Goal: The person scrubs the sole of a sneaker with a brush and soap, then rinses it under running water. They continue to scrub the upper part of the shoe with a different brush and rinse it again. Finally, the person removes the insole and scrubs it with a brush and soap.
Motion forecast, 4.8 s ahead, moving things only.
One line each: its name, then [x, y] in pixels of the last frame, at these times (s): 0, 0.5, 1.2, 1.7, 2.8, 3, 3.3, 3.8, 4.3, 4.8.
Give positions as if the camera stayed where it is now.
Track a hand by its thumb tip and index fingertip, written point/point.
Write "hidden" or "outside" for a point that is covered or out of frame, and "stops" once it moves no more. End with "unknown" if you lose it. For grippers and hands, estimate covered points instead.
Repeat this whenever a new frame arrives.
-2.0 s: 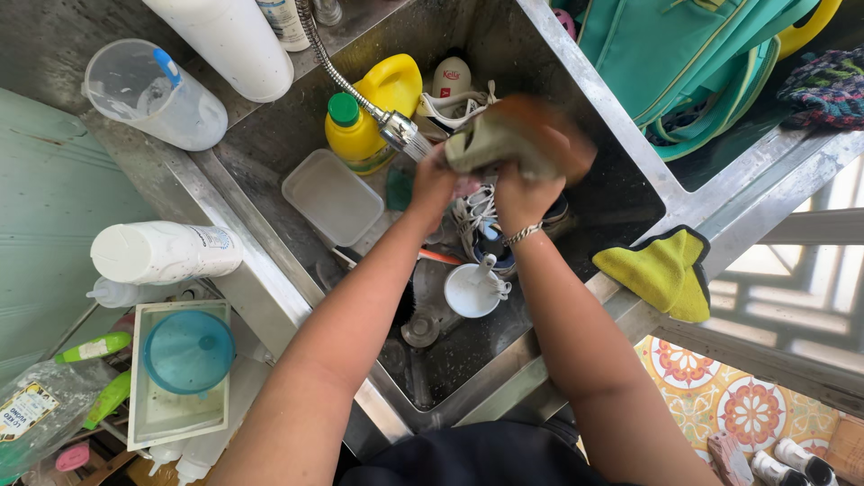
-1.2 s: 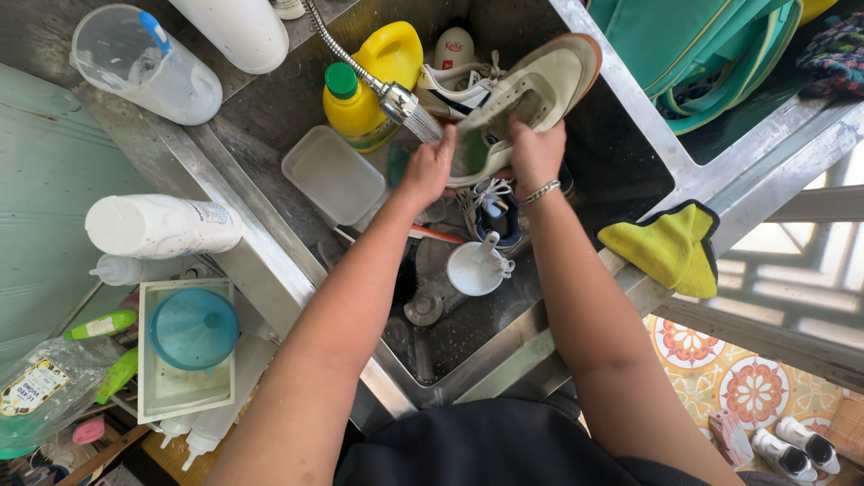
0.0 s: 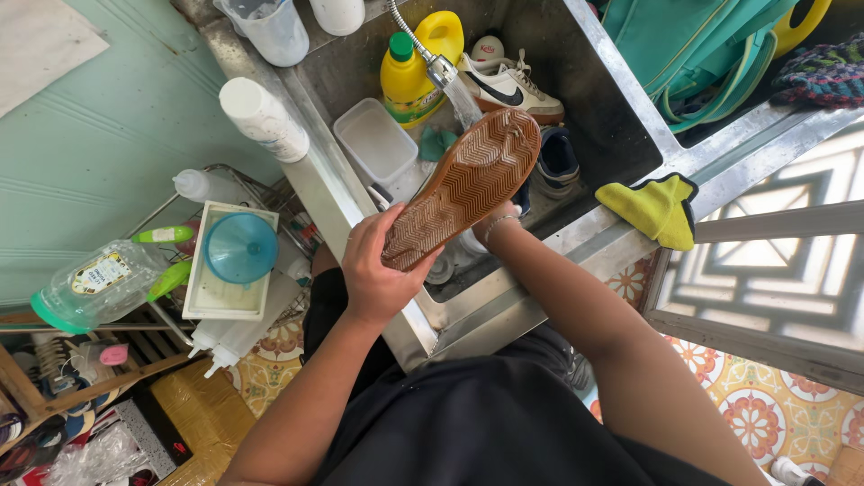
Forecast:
white sneaker with black swoosh and gum sole: [463, 186] [480, 250] [486, 278] [489, 280] [486, 279] [486, 275] [479, 270] [482, 263] stops
white scrub brush with pale bristles: [530, 206] [583, 205] [532, 248] [543, 241] [501, 271] [541, 239] [536, 248] [463, 310] [451, 307] [488, 273]
left hand: [437, 244]/[401, 205] [448, 298]/[425, 259] [456, 322]/[443, 281] [456, 323]/[445, 283] [456, 320]/[443, 282] [463, 320]/[440, 289] [464, 323]/[429, 280] [462, 312]/[438, 279] [459, 314]/[435, 279] [457, 318]/[436, 277]
right hand: [479, 218]/[473, 207] [581, 227]/[590, 204] [543, 284]/[533, 267] [550, 270]/[545, 242] [532, 298]/[514, 286] [548, 260]/[549, 235] [542, 268]/[542, 241] [489, 339]/[473, 303] [495, 334]/[466, 303] [511, 295]/[495, 267]

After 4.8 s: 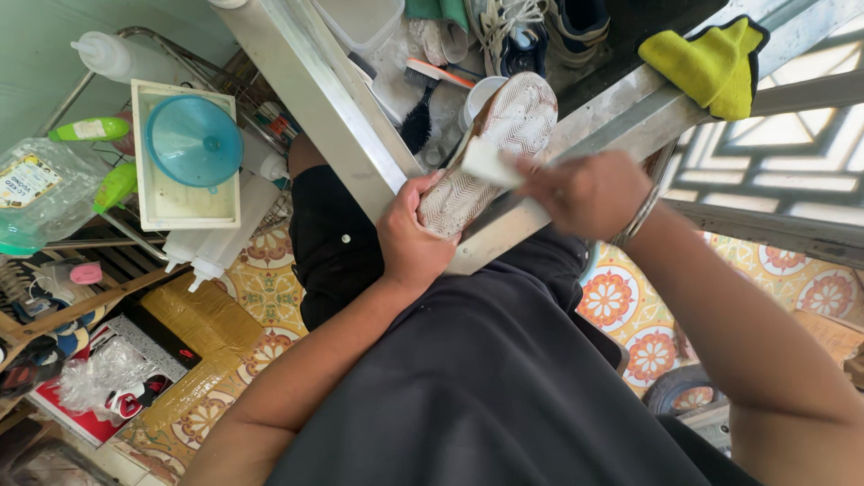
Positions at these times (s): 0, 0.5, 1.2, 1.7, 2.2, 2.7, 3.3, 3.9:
white scrub brush with pale bristles: [497, 167] [483, 178] [504, 199] [532, 180] [492, 214] [485, 232] [548, 171] [569, 156]
left hand: [464, 221]/[438, 174] [463, 221]/[441, 182] [465, 218]/[440, 175] [463, 219]/[438, 179] [466, 221]/[440, 177] [463, 222]/[441, 181] [462, 224]/[440, 192] [461, 230]/[439, 195]
right hand: [525, 191]/[508, 158] [523, 202]/[503, 193] [536, 227]/[520, 186] [542, 202]/[539, 165] [517, 240]/[505, 207] [513, 262]/[501, 224] [544, 212]/[546, 178] [574, 183]/[580, 149]

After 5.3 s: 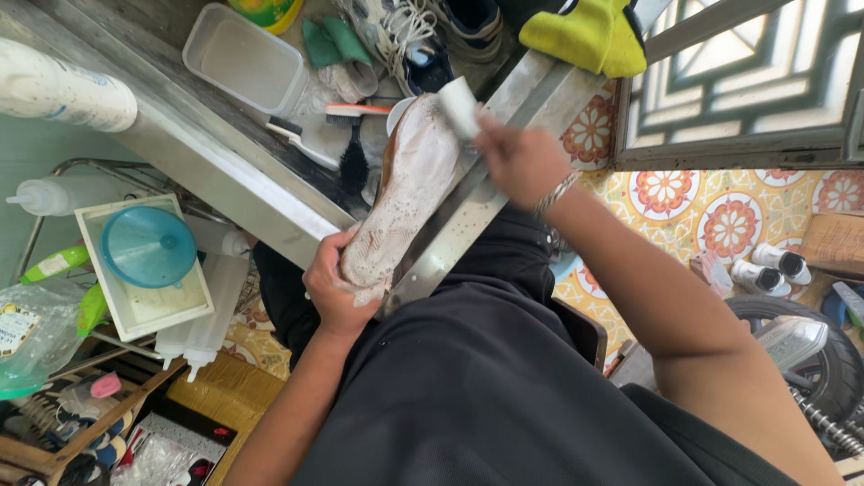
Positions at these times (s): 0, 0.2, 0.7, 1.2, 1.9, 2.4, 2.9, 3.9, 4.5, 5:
white sneaker with black swoosh and gum sole: [405, 189] [405, 188] [400, 190] [396, 192] [399, 186] [399, 184] [394, 189] [356, 158] [337, 29] [337, 31]
white scrub brush with pale bristles: [464, 115] [454, 120] [414, 143] [410, 143] [439, 152] [387, 231] [404, 189] [448, 3] hidden hidden
left hand: [393, 262]/[355, 234] [391, 262]/[354, 233] [384, 259]/[356, 233] [385, 254]/[353, 233] [388, 256]/[353, 228] [387, 252]/[352, 230] [384, 248]/[354, 225] [358, 220]/[322, 192] [364, 101]/[326, 61] [336, 79]/[331, 78]
right hand: [477, 140]/[478, 121] [473, 145]/[470, 126] [453, 170]/[434, 150] [452, 171]/[438, 164] [460, 176]/[452, 146] [426, 255]/[400, 218] [439, 213]/[422, 182] [464, 55]/[461, 18] outside outside

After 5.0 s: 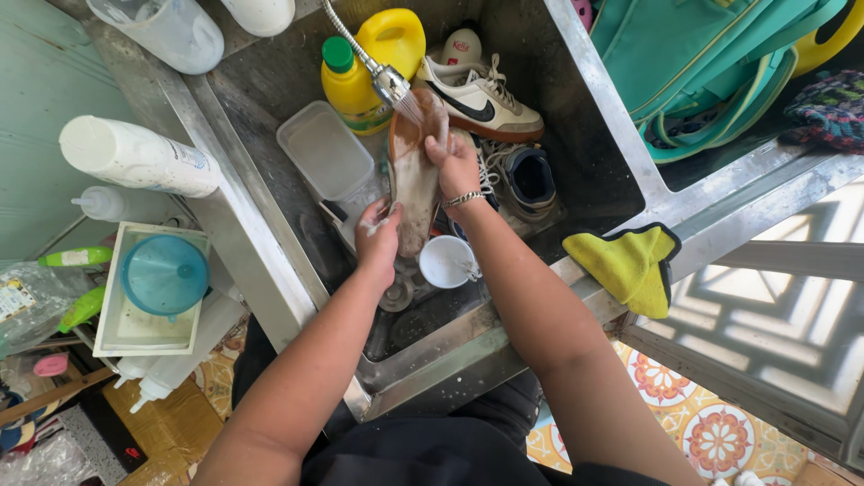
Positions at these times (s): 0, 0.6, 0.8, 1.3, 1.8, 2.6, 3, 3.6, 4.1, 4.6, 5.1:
white sneaker with black swoosh and gum sole: [416, 169] [437, 145] [445, 139] [458, 121] [486, 105] [474, 117] [455, 109] [485, 105] [474, 105] [475, 100] [468, 98]
left hand: [399, 205]/[395, 198] [408, 139]/[418, 141] [413, 131]/[430, 144] [421, 127]/[426, 121] [419, 133]/[429, 136] [434, 119]/[458, 137] [442, 124]/[442, 114] [437, 96]/[445, 123] [445, 100]/[445, 110] [456, 117]/[453, 110] [452, 108]/[453, 101]
right hand: [429, 138]/[426, 137] [463, 110]/[446, 113] [467, 110]/[455, 106] [486, 99]/[472, 93] [531, 87]/[513, 72] [515, 92]/[499, 86] [468, 103]/[472, 111] [465, 115]/[518, 117] [462, 118]/[501, 115] [477, 108]/[484, 113] [472, 109]/[479, 111]

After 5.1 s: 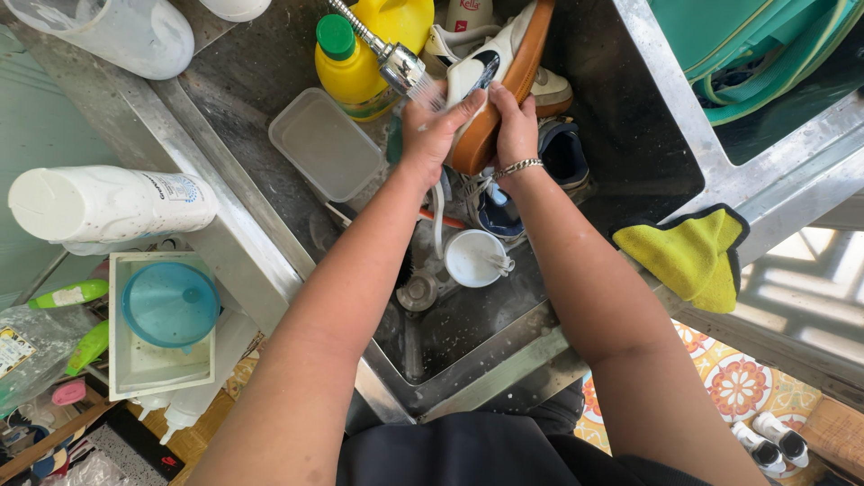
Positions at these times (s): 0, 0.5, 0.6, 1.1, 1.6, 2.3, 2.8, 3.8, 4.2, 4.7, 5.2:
white sneaker with black swoosh and gum sole: [493, 76] [491, 77] [489, 79] [491, 78] [492, 78] [494, 79] [498, 77] [497, 76] [499, 90] [383, 222] [358, 250]
left hand: [480, 94]/[477, 82] [478, 94]/[469, 89] [478, 91]/[474, 85] [465, 83]/[462, 83] [471, 95]/[470, 111] [477, 92]/[486, 101] [481, 103]/[490, 111] [469, 113]/[478, 91] [504, 160]/[503, 112] [377, 296]/[370, 233] [356, 293]/[352, 233]
right hand: [497, 87]/[502, 85] [493, 91]/[503, 86] [491, 93]/[503, 86] [489, 93]/[504, 83] [495, 86]/[499, 82] [502, 85]/[498, 84] [506, 82]/[496, 86] [508, 69]/[514, 66] [540, 78]/[496, 75] [422, 139]/[422, 139] [388, 210]/[388, 186]

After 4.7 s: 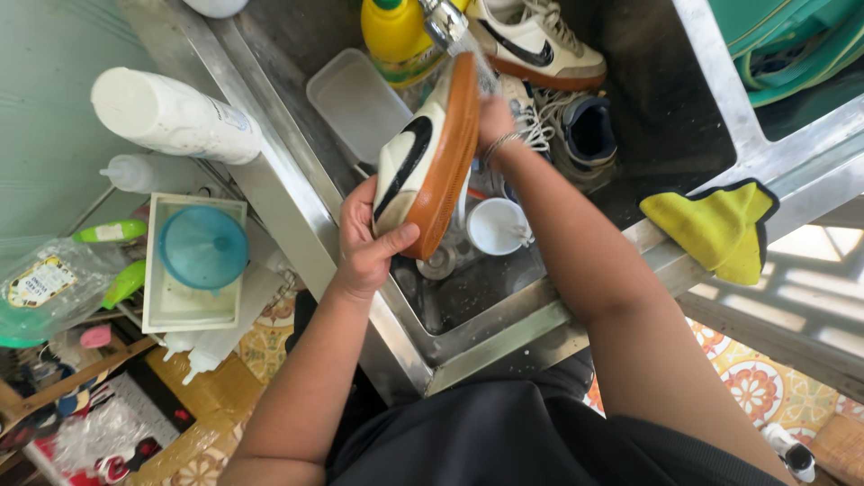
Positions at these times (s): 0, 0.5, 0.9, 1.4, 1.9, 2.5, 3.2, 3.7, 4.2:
white sneaker with black swoosh and gum sole: [427, 159] [400, 185] [387, 167] [407, 177] [420, 188] [442, 186] [434, 214] [446, 198] [472, 164]
orange and white brush with dark bristles: [477, 193] [465, 167] [476, 100] [475, 88] [465, 93] [482, 98] [347, 96] [455, 100] [499, 223]
left hand: [415, 228]/[412, 173] [396, 224]/[394, 172] [382, 200]/[372, 157] [407, 182]/[409, 145] [417, 170]/[421, 154] [436, 160]/[438, 156] [442, 191]/[444, 180] [476, 209]/[462, 184] [513, 235]/[494, 203]
right hand: [454, 111]/[453, 113] [413, 180]/[415, 157] [499, 50]/[469, 67] [465, 54]/[473, 77] [491, 37]/[453, 59] [462, 85]/[474, 103] [385, 123]/[360, 96] [475, 116]/[467, 79] [513, 194]/[520, 197]

